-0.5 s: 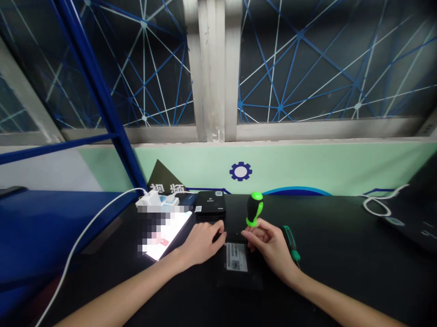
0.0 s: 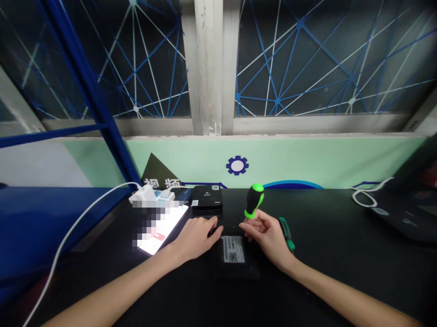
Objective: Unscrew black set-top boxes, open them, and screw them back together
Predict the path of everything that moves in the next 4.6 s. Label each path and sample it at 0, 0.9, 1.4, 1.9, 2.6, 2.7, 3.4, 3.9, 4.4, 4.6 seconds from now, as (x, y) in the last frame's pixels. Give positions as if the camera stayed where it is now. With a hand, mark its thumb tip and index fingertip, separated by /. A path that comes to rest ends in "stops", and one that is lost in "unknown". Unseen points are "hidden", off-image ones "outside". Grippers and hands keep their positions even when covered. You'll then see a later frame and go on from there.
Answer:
large black and lime-green screwdriver: (253, 203) (250, 200) (254, 202) (248, 200) (253, 198) (257, 203) (272, 202) (280, 222) (285, 235) (286, 237)
left hand: (221, 226)/(213, 233) (223, 227)/(212, 237) (222, 227)/(211, 238) (222, 227)/(210, 238) (217, 224)/(210, 238) (217, 224)/(209, 238) (214, 224)/(211, 231) (216, 223)/(212, 230) (219, 226)/(227, 224) (219, 226)/(228, 225)
right hand: (241, 226)/(249, 227) (243, 222)/(243, 225) (240, 224)/(246, 225) (244, 221)/(240, 226) (242, 222)/(240, 224) (241, 223)/(241, 225) (251, 218)/(245, 219) (250, 219)/(248, 233) (257, 218)/(253, 240) (257, 218)/(253, 240)

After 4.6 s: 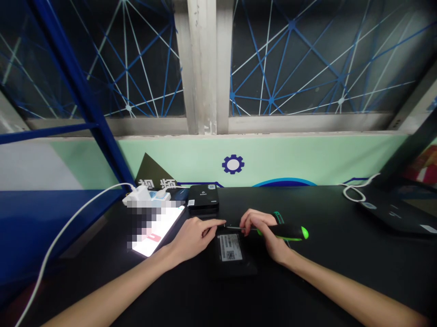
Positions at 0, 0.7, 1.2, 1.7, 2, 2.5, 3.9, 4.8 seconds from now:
large black and lime-green screwdriver: (281, 232) (283, 230) (288, 230) (292, 228) (295, 223) (282, 209) (240, 202) (239, 203)
small dark green screwdriver: (280, 219) (280, 219) (280, 219) (280, 219) (280, 219) (280, 219) (231, 216) (231, 213)
black set-top box cover with white label: (231, 250) (231, 250) (230, 258) (223, 260) (226, 254) stops
black set-top box body with green circuit board: (232, 256) (232, 256) (230, 264) (224, 267) (227, 260) stops
left hand: (216, 225)/(225, 223) (216, 225)/(225, 223) (222, 240)/(211, 238) (218, 235)/(215, 231) (218, 227)/(213, 231) (214, 223)/(212, 231) stops
right hand: (253, 215)/(250, 237) (254, 214)/(251, 236) (258, 211)/(255, 233) (262, 211)/(261, 234) (267, 208)/(265, 230) (253, 201)/(261, 227) (243, 218)/(243, 219) (244, 219)/(239, 214)

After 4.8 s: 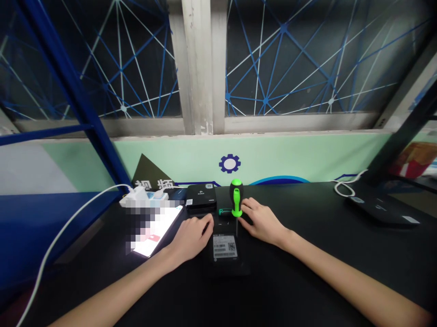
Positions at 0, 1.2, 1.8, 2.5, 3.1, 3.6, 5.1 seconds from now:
large black and lime-green screwdriver: (236, 202) (240, 203) (245, 201) (247, 203) (236, 201) (248, 204) (262, 194)
right hand: (241, 218)/(236, 213) (233, 241)/(238, 238) (233, 240)/(238, 235) (233, 241)/(234, 235) (234, 235)/(233, 237) (234, 236)/(239, 234) (248, 215)/(242, 221)

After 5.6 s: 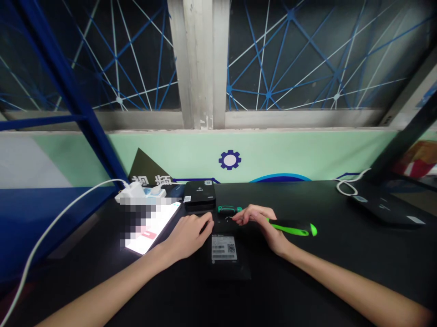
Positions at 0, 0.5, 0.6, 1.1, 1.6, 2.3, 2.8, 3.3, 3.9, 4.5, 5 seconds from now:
large black and lime-green screwdriver: (288, 227) (284, 226) (283, 226) (281, 227) (284, 227) (295, 219) (284, 194) (255, 213) (255, 228) (250, 239) (250, 239)
black set-top box cover with white label: (225, 252) (225, 252) (225, 252) (225, 252) (225, 252) (225, 255) (225, 263) (222, 253) stops
black set-top box body with green circuit board: (225, 258) (225, 258) (225, 258) (225, 258) (225, 258) (226, 261) (226, 270) (222, 260) stops
left hand: (212, 221)/(208, 229) (212, 221)/(211, 226) (212, 221)/(211, 227) (212, 221)/(211, 226) (212, 221)/(211, 227) (219, 238)/(195, 238) (216, 250)/(215, 237) (215, 232)/(209, 235) (215, 231)/(208, 234) (214, 231)/(208, 234) (215, 231)/(204, 238)
right hand: (251, 209)/(246, 226) (250, 211)/(252, 226) (248, 213)/(251, 229) (247, 214)/(248, 231) (249, 212)/(251, 229) (258, 199)/(258, 216) (276, 182)/(268, 195) (246, 213)/(246, 203) (242, 220)/(247, 211) (255, 206)/(248, 207) (252, 205)/(248, 209)

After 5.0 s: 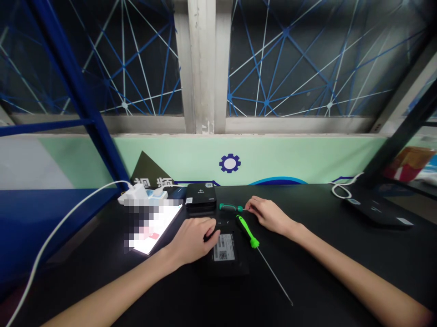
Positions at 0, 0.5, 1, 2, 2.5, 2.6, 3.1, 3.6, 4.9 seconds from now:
small dark green screwdriver: (233, 208) (260, 184) (254, 193) (242, 190) (241, 193) (240, 192) (239, 193) (253, 185) (236, 207)
left hand: (216, 231)/(206, 237) (217, 230)/(207, 237) (227, 259)/(225, 222) unknown
right hand: (251, 206)/(248, 210) (250, 198)/(251, 189) (244, 205)/(244, 200) (236, 202)/(236, 200) (236, 205)/(235, 202) (237, 205)/(236, 202) (236, 206)/(235, 204) (244, 197)/(243, 194) (238, 237)/(232, 213)

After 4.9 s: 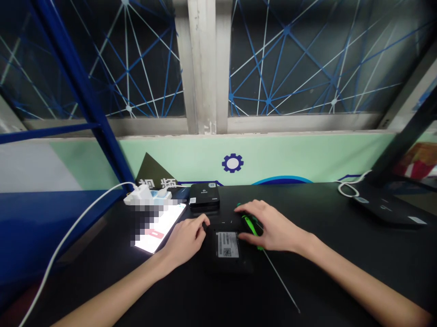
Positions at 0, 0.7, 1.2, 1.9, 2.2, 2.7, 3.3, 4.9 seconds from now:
black set-top box cover with white label: (228, 247) (229, 247) (235, 225) (239, 202) (238, 203) (236, 203) stops
left hand: (201, 227)/(208, 227) (198, 228)/(204, 226) (199, 227)/(203, 226) (201, 227)/(206, 228) (205, 224)/(206, 229) (210, 225)/(205, 233) (209, 226)/(202, 236) (202, 229)/(198, 237)
right hand: (242, 237)/(235, 213) (246, 275)/(229, 230) (252, 246)/(249, 218) (240, 212)/(252, 200) (239, 212)/(251, 202) (241, 209)/(246, 203) (247, 218)/(244, 221) unknown

